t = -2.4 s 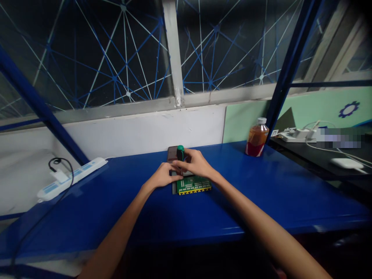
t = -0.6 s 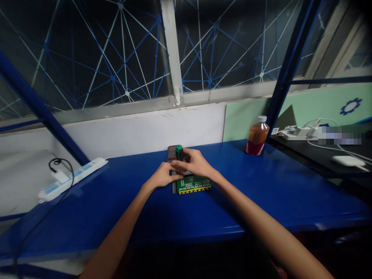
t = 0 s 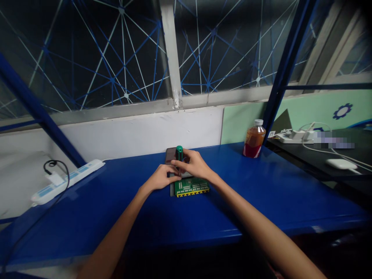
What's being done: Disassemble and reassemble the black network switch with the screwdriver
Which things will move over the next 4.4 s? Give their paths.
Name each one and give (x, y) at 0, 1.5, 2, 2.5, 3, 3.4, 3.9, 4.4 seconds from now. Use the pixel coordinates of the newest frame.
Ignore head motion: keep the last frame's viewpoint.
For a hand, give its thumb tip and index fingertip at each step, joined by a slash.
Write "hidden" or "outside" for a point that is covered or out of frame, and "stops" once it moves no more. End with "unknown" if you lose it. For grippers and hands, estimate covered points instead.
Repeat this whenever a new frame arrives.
green and black screwdriver: (179, 157) (180, 157) (182, 155) (229, 151) (224, 161) (224, 161) (227, 161) (227, 163)
left hand: (180, 178)/(182, 178) (177, 180)/(183, 177) (178, 179)/(182, 177) (192, 174)/(196, 172) (221, 175)/(225, 175) (205, 168)/(209, 168) (180, 179)/(180, 178) (178, 197)/(182, 181)
right hand: (173, 162)/(177, 162) (174, 162)/(178, 162) (175, 159)/(179, 160) (221, 147)/(225, 147) (220, 163)/(222, 159) (217, 163)/(221, 158) (220, 160)/(226, 154) (223, 165)/(224, 156)

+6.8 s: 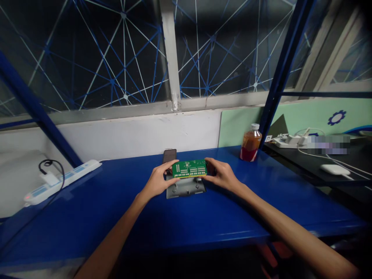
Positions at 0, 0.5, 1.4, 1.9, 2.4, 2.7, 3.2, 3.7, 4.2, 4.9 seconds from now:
left hand: (178, 178)/(179, 161) (176, 178)/(179, 161) (177, 171)/(178, 167) (175, 169)/(175, 169) (174, 168)/(175, 173) (174, 168)/(174, 170) (175, 170)/(173, 177) (172, 168)/(168, 179) (172, 169)/(173, 173) (177, 178)/(177, 171)
right hand: (202, 176)/(203, 160) (203, 174)/(204, 159) (204, 166)/(209, 171) (203, 168)/(210, 172) (203, 169)/(210, 174) (202, 171)/(208, 175) (202, 172)/(204, 176) (200, 172)/(205, 178) (201, 172)/(205, 176) (201, 171)/(200, 167)

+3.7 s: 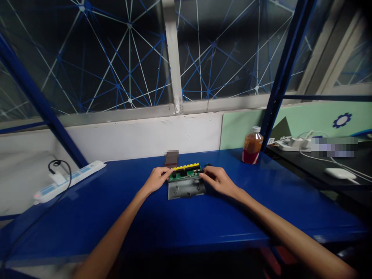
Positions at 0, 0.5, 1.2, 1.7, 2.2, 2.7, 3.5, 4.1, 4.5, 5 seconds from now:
green and black screwdriver: hidden hidden hidden hidden (210, 168) (210, 168) (214, 167) (217, 163) (215, 156) (211, 158)
green circuit board with yellow ports: (185, 172) (186, 170) (188, 171) (189, 174) (189, 189) stops
left hand: (173, 170)/(170, 180) (174, 170)/(175, 174) (178, 179)/(178, 173) (177, 184)/(178, 164) (176, 201)/(175, 187) (178, 202)/(179, 185) (192, 202)/(187, 183) (191, 200)/(187, 183) stops
right hand: (201, 174)/(206, 179) (202, 174)/(206, 178) (202, 172)/(201, 169) (204, 182)/(200, 165) (203, 198)/(198, 178) (203, 199)/(198, 176) (207, 167)/(215, 166) (210, 160)/(214, 161) (214, 149)/(214, 148) (209, 153)/(210, 152)

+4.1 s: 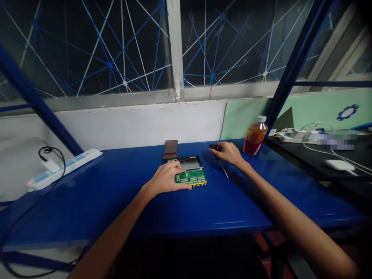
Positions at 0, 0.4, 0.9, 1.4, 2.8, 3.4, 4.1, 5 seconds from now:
green and black screwdriver: (217, 153) (217, 146) (213, 148) (207, 147) stops
left hand: (191, 189)/(187, 172) (191, 188)/(187, 172) (191, 188)/(189, 172) (196, 181)/(196, 171) (191, 170)/(192, 173) stops
right hand: (211, 150)/(214, 151) (217, 138)/(216, 138) (211, 142)/(211, 141) (210, 141)/(208, 142) (213, 138)/(211, 138) (212, 139)/(211, 139) stops

